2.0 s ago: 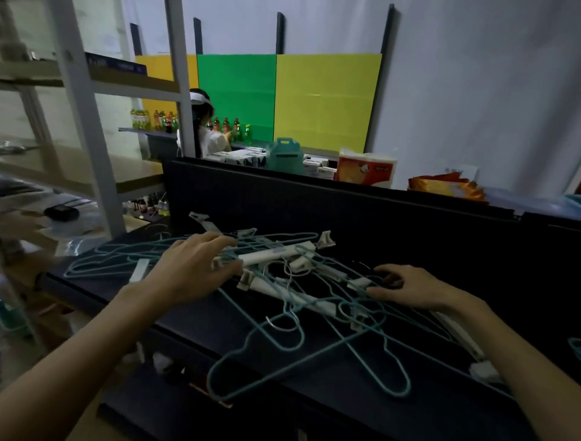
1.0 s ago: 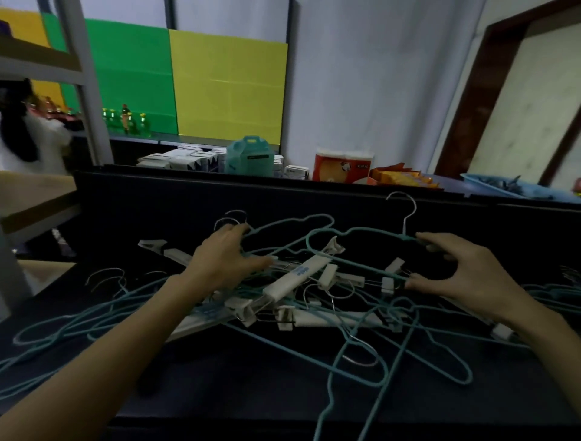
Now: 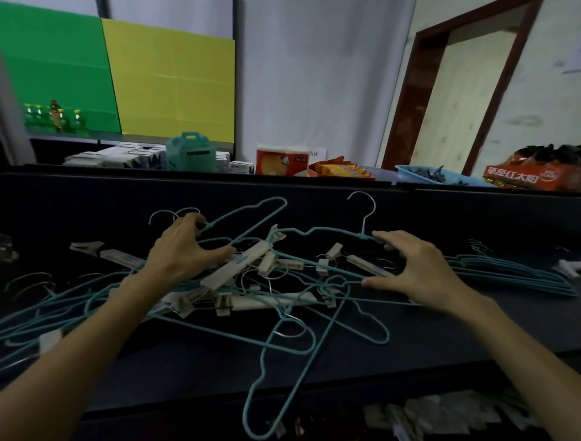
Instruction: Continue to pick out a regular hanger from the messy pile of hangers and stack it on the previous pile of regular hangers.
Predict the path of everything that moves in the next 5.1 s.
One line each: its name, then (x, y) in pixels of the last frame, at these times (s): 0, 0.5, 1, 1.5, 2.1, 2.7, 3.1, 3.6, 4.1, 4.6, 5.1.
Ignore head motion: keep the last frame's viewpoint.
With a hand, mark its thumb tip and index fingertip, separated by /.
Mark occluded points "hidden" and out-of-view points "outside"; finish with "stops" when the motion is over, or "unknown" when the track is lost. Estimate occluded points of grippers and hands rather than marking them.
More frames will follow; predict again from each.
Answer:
teal wire hanger: (356, 255) (323, 251) (297, 244) (397, 243) outside outside (558, 241) (505, 269) (505, 269) hidden hidden
teal wire hanger: (211, 238) (160, 198) (116, 181) (235, 160) (485, 223) (494, 232) (484, 219) (473, 245) (454, 263) (505, 233) (514, 223)
left hand: (236, 248)/(204, 219) (161, 186)/(163, 196) (143, 181)/(141, 174) (258, 191)/(265, 162) (580, 269)/(502, 221) (533, 260)/(510, 226) (516, 243)/(493, 214) (497, 262)/(482, 230) (480, 277)/(460, 238) (556, 252)/(516, 219) outside/(535, 215)
right hand: (365, 282)/(369, 229) (327, 282)/(338, 227) (293, 271)/(314, 216) (384, 278)/(406, 208) outside outside outside/(569, 227) outside/(568, 253) (556, 288)/(543, 260) (580, 264)/(555, 241) (574, 258)/(541, 231)

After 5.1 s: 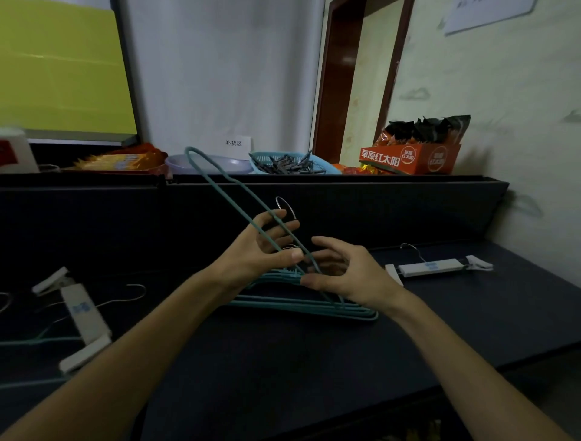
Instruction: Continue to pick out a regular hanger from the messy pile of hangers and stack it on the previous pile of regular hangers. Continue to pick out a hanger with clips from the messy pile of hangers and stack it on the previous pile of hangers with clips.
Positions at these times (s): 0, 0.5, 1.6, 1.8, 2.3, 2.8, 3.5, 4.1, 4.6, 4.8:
teal wire hanger: (268, 227) (286, 276) (297, 285) (293, 285) (299, 283) (299, 283) hidden hidden hidden hidden
left hand: (304, 257)/(290, 216) (225, 288)/(215, 243) (238, 305)/(240, 265) (238, 305)/(237, 260) (155, 354)/(133, 303) outside unknown
right hand: (304, 283)/(310, 237) (320, 303)/(330, 252) (339, 321)/(338, 272) (339, 318)/(339, 266) (255, 313)/(253, 259) outside outside outside outside outside

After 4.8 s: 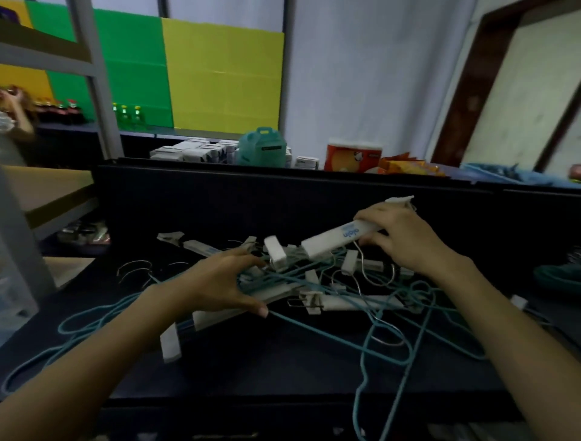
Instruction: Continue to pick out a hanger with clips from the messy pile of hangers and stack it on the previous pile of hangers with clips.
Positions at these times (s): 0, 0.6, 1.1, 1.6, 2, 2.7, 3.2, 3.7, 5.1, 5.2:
teal wire hanger: (322, 318) (323, 318) (316, 307) (305, 298) (299, 302) (288, 309) (266, 295) (244, 270) outside outside
white clip hanger: (340, 236) (392, 237) (391, 224) (384, 224) (385, 238) (397, 247) (388, 249) (393, 235) outside outside
left hand: (270, 313)/(268, 261) (291, 329)/(285, 265) (276, 320)/(271, 258) (251, 307)/(250, 249) (250, 316)/(247, 257) (242, 323)/(247, 252) (233, 317)/(226, 255) (201, 296)/(202, 232) outside outside
right hand: (358, 238)/(352, 217) (404, 254)/(412, 234) (399, 242)/(409, 222) (392, 242)/(402, 221) (394, 257)/(404, 234) (406, 267)/(417, 245) (397, 269)/(409, 247) (398, 257)/(414, 237) outside outside

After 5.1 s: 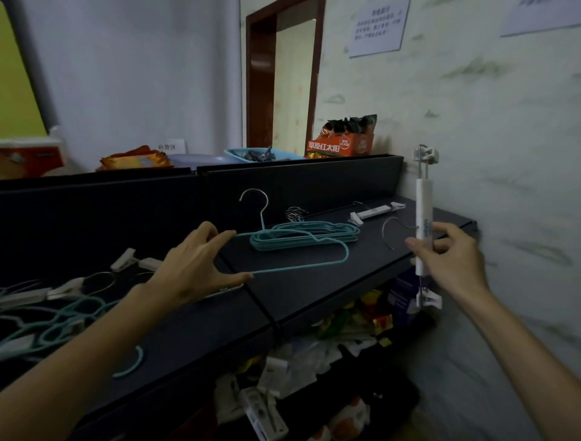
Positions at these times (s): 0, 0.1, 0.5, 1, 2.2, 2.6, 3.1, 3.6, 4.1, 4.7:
teal wire hanger: (268, 253) (273, 244) (297, 217) (308, 161) (291, 207) (279, 220) (301, 221) (315, 231) (312, 232) (308, 233)
white clip hanger: (424, 227) (422, 224) (417, 203) (404, 190) (370, 191) (367, 185) (368, 181) (368, 185) (367, 192) (377, 194)
left hand: (251, 277)/(232, 227) (264, 267)/(241, 225) (291, 229)/(271, 204) (315, 181)/(298, 184) (311, 210)/(278, 190) (278, 197)/(270, 202) (304, 203)/(283, 204) (325, 217)/(289, 206) (332, 238)/(307, 216) (337, 205)/(312, 195)
right hand: (404, 240)/(421, 226) (403, 237)/(419, 224) (399, 210)/(412, 200) (396, 197)/(404, 189) (368, 197)/(371, 189) (364, 190)/(367, 181) (370, 187)/(371, 177) (375, 191)/(374, 182) (375, 196)/(372, 187) (377, 187)/(373, 181)

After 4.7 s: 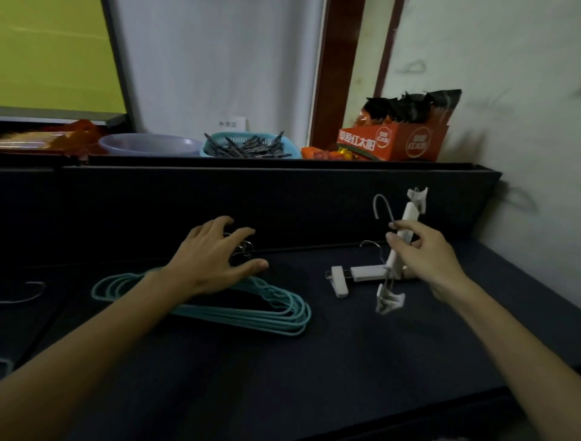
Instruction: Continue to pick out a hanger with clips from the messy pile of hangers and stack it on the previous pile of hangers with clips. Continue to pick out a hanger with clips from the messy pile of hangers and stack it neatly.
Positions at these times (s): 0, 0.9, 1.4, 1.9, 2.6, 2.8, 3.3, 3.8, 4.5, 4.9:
white clip hanger: (401, 241) (435, 270) (399, 285) (397, 277) (409, 276) stops
left hand: (264, 261)/(253, 226) (341, 244)/(335, 220) (341, 253)/(326, 231) (340, 257)/(324, 235) (256, 309)/(228, 270) (76, 419)/(64, 341) unknown
right hand: (387, 233)/(388, 219) (443, 280)/(440, 252) (400, 295)/(397, 274) (402, 283)/(395, 262) (338, 269)/(335, 222) (216, 317)/(226, 247) outside outside outside outside

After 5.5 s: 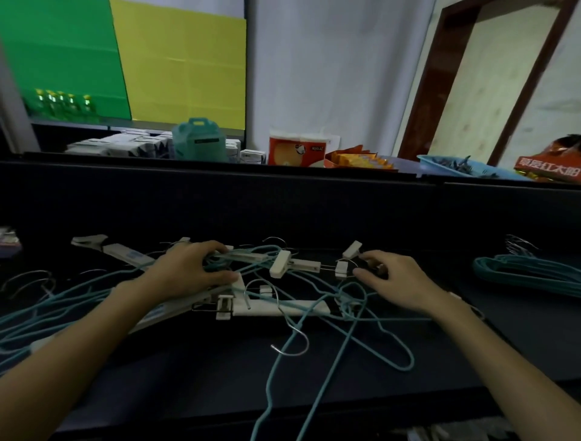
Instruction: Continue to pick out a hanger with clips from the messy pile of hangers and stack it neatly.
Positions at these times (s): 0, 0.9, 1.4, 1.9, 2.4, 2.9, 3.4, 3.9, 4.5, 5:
teal wire hanger: (222, 264) (203, 267) (198, 253) (200, 250) (213, 226) (281, 250) (486, 272) outside (561, 254) (532, 257)
white clip hanger: (272, 261) (264, 256) (289, 246) (320, 215) (357, 207) (464, 276) outside outside outside outside
left hand: (240, 277)/(231, 250) (244, 264)/(218, 243) (259, 256)/(223, 220) (260, 245)/(236, 201) (266, 239)/(257, 188) (339, 291)/(327, 225) outside/(576, 256) outside outside/(550, 227) (541, 247)/(494, 226)
right hand: (354, 271)/(355, 258) (299, 260)/(302, 260) (312, 244)/(309, 227) (351, 229)/(351, 209) (383, 217)/(391, 206) (498, 303)/(502, 287) outside outside outside outside

